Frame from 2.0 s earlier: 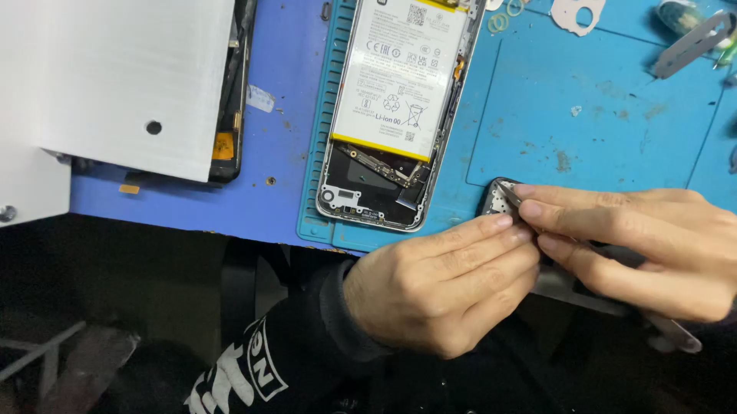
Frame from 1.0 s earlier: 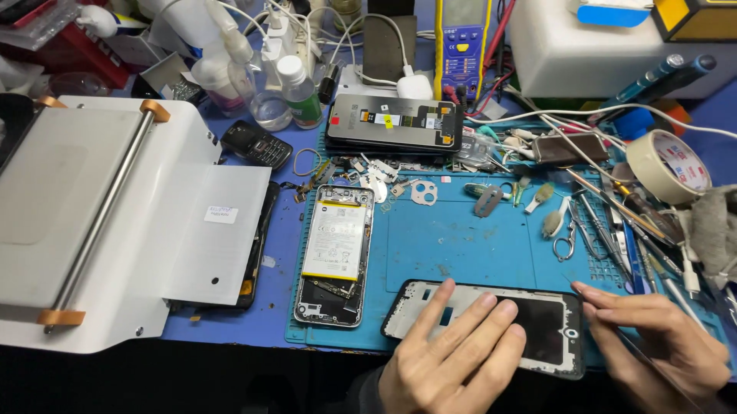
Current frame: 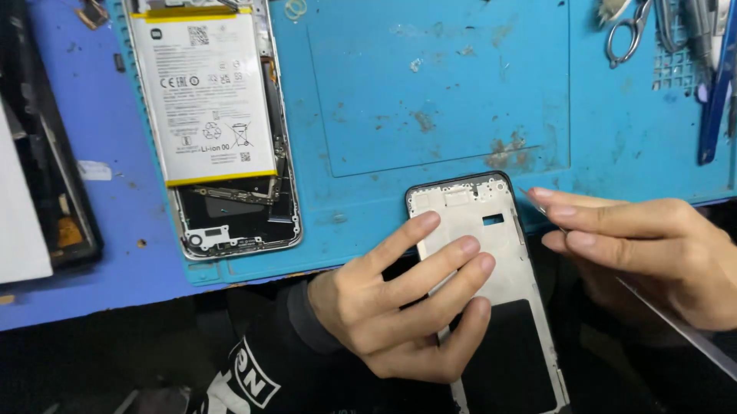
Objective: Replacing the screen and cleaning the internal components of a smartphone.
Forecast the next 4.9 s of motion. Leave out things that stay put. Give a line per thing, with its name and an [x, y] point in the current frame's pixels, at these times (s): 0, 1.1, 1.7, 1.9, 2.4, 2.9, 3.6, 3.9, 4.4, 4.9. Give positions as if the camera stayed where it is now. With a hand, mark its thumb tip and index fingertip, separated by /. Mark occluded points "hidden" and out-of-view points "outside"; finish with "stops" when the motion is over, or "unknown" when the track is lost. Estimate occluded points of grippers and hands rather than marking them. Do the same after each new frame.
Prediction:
black and silver phone midframe: [488, 301] [483, 316] [479, 319] [479, 321] [473, 324] [466, 324] stops
metal scalpel: [636, 287] [589, 296] [588, 293] [587, 293] [576, 293] [543, 292] [543, 287] [543, 284] [559, 279] [565, 281]
left hand: [462, 304]/[478, 304] [442, 332]/[461, 317] [441, 333]/[459, 322] [443, 337]/[460, 324] [437, 333]/[453, 324] [437, 330]/[447, 328] [432, 333]/[443, 329] [438, 331]/[447, 328] [434, 324]/[445, 327] [439, 324]/[446, 324]
right hand: [590, 262]/[568, 236] [549, 258]/[547, 262] [546, 249]/[551, 268] [540, 246]/[562, 271] [527, 246]/[556, 269] [505, 260]/[500, 266] [515, 253]/[509, 266] [517, 262]/[514, 267] [528, 251]/[516, 255] [547, 247]/[533, 255]

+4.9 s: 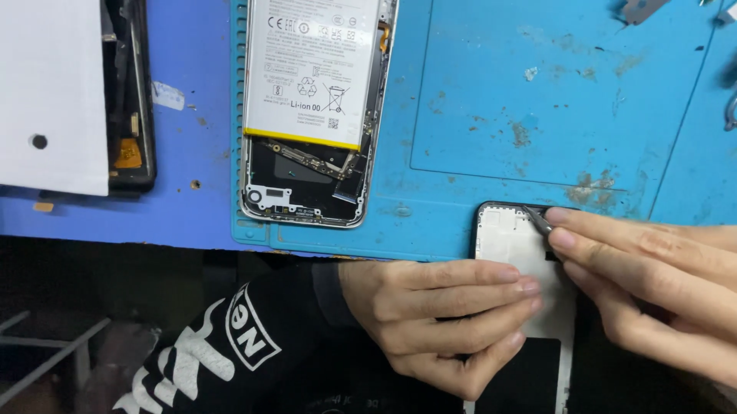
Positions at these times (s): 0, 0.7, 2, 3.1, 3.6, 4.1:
black and silver phone midframe: [521, 330] [514, 333] [512, 336] [521, 350] [487, 318] [454, 286]
metal scalpel: [628, 306] [633, 287] [648, 301] [628, 322] [608, 273] [629, 286]
left hand: [489, 326]/[500, 330] [486, 333]/[496, 334] [488, 326]/[494, 336] [483, 366]/[511, 372] unknown
right hand: [614, 265]/[597, 271] [583, 266]/[568, 263] [599, 278]/[583, 266] [565, 289]/[557, 265] [580, 277]/[565, 240] [587, 257]/[590, 236]

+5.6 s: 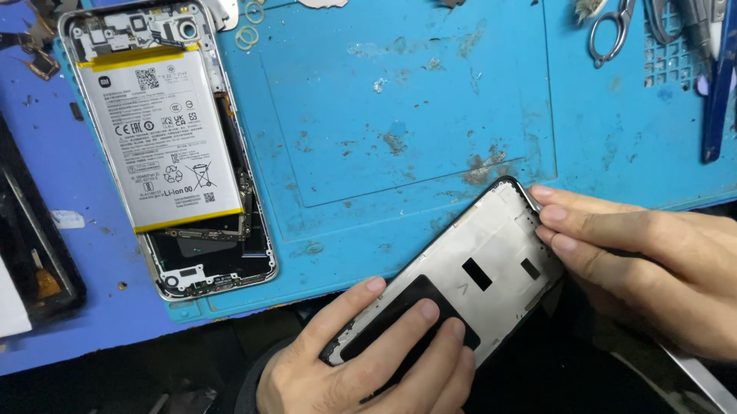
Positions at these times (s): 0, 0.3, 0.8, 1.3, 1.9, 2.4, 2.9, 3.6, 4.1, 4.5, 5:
black and silver phone midframe: [447, 292] [444, 285] [447, 287] [456, 256] [435, 249] [428, 250] [425, 253] [420, 252] [415, 252] [412, 256] [410, 261]
metal scalpel: [628, 305] [634, 282] [634, 286] [643, 252] [646, 232] [635, 248] [632, 248] [614, 243] [587, 247] [562, 253] [550, 263]
left hand: [451, 357]/[468, 354] [447, 381]/[445, 344] [458, 384]/[456, 347] [426, 333]/[439, 303] [394, 320]/[416, 293] [395, 324]/[415, 295] [389, 321]/[408, 289] [385, 324]/[402, 297] [382, 322]/[399, 297] [380, 324]/[398, 300] [383, 329]/[395, 301]
right hand: [580, 269]/[556, 239] [576, 249]/[550, 214] [580, 257]/[549, 220] [579, 239]/[584, 214] [605, 214]/[602, 206] [599, 221]/[575, 205] [577, 215]/[587, 237] [563, 218]/[549, 210] [542, 223]/[517, 211] [510, 234]/[485, 220] [511, 246]/[476, 241]

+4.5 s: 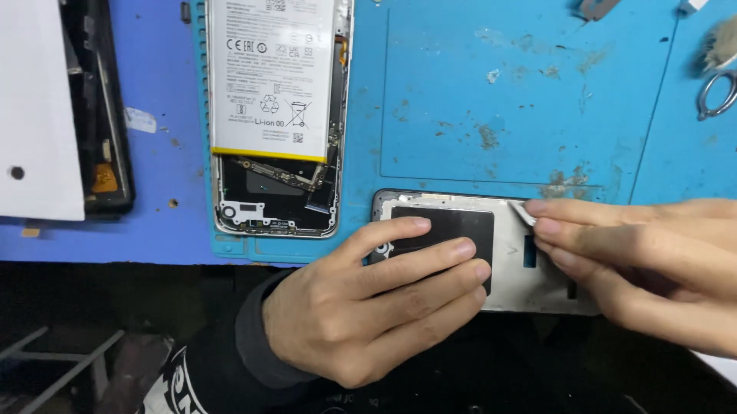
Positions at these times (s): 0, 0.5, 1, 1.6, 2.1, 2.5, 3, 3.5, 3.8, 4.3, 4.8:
black and silver phone midframe: [493, 252] [491, 256] [506, 267] [540, 271] [550, 280] [553, 291] [507, 277] [505, 274] [505, 283] [487, 270] [489, 264]
metal scalpel: [628, 285] [616, 292] [731, 153] outside stops
small cut-off toothbrush: hidden hidden outside outside outside outside outside [667, 195] [655, 181] [431, 171] [420, 191]
left hand: [443, 312]/[470, 292] [444, 317]/[466, 293] [443, 321]/[480, 308] [444, 314]/[507, 312] [452, 317]/[507, 314] [450, 321]/[503, 325] [443, 338]/[480, 255] [413, 295]/[371, 172] [413, 299]/[352, 151] [408, 284]/[377, 93] [404, 289]/[392, 107]
right hand: [577, 255]/[558, 236] [576, 267]/[548, 253] [725, 246]/outside outside outside outside outside [669, 223]/[696, 217] [664, 216]/[676, 187] [502, 211]/[454, 164] [452, 207]/[469, 194]

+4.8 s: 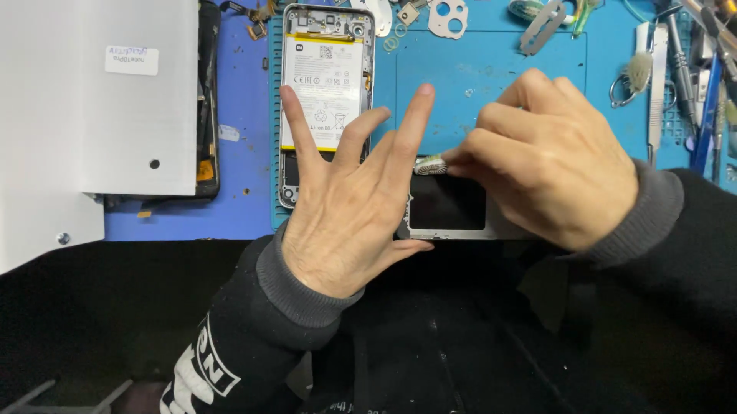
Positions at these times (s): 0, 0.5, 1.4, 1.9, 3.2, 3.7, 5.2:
black and silver phone midframe: [489, 198] [498, 197] [545, 221] [581, 213] [490, 94] [534, 117] [506, 305]
small cut-off toothbrush: [434, 166] [498, 156] [591, 129] [623, 191] [552, 222] [637, 178] [590, 192]
left hand: [430, 249]/[419, 86] [430, 252]/[431, 92] [546, 321]/[480, 133] [598, 326]/[489, 97] [395, 135]/[504, 21] [424, 87]/[566, 45] [446, 251]/[551, 274]
right hand: [458, 176]/[469, 161] [521, 182]/[530, 170] [617, 140]/[626, 131] [655, 199]/[647, 182] [598, 211]/[585, 199] [694, 168]/[687, 161] [615, 203]/[618, 188]

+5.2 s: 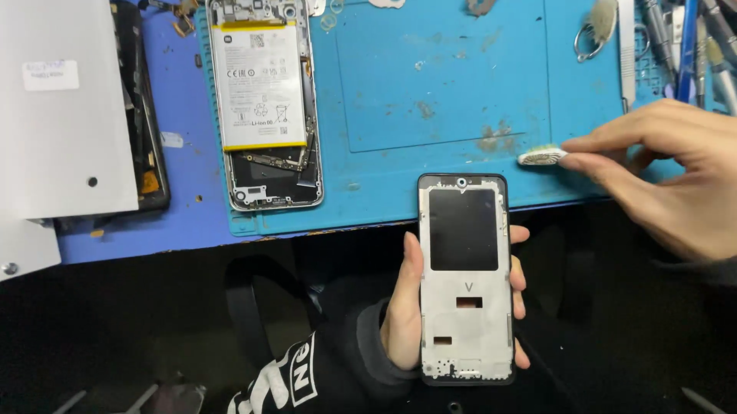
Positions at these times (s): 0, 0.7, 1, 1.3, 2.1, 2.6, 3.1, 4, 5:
black and silver phone midframe: [465, 279] [476, 279] [476, 282] [477, 280] [473, 278] [481, 280] [480, 282] [460, 236] [433, 234]
small cut-off toothbrush: [545, 156] [481, 179] [521, 177] [522, 174] [448, 184] [460, 186] [575, 179] [578, 149] [498, 173]
left hand: [400, 231]/[511, 245] [419, 241]/[512, 255] [421, 242]/[512, 259] [421, 240]/[513, 254] [415, 237]/[510, 262] [425, 245]/[515, 258] [423, 242]/[514, 256] [407, 215]/[494, 193] [373, 178]/[484, 187]
right hand: [571, 164]/[572, 149] [535, 197]/[498, 164] [561, 193]/[525, 166] [586, 193]/[525, 165] [513, 199]/[483, 164] [508, 193]/[477, 170] [612, 220]/[592, 170] [615, 165]/[607, 135] [513, 194]/[498, 182]

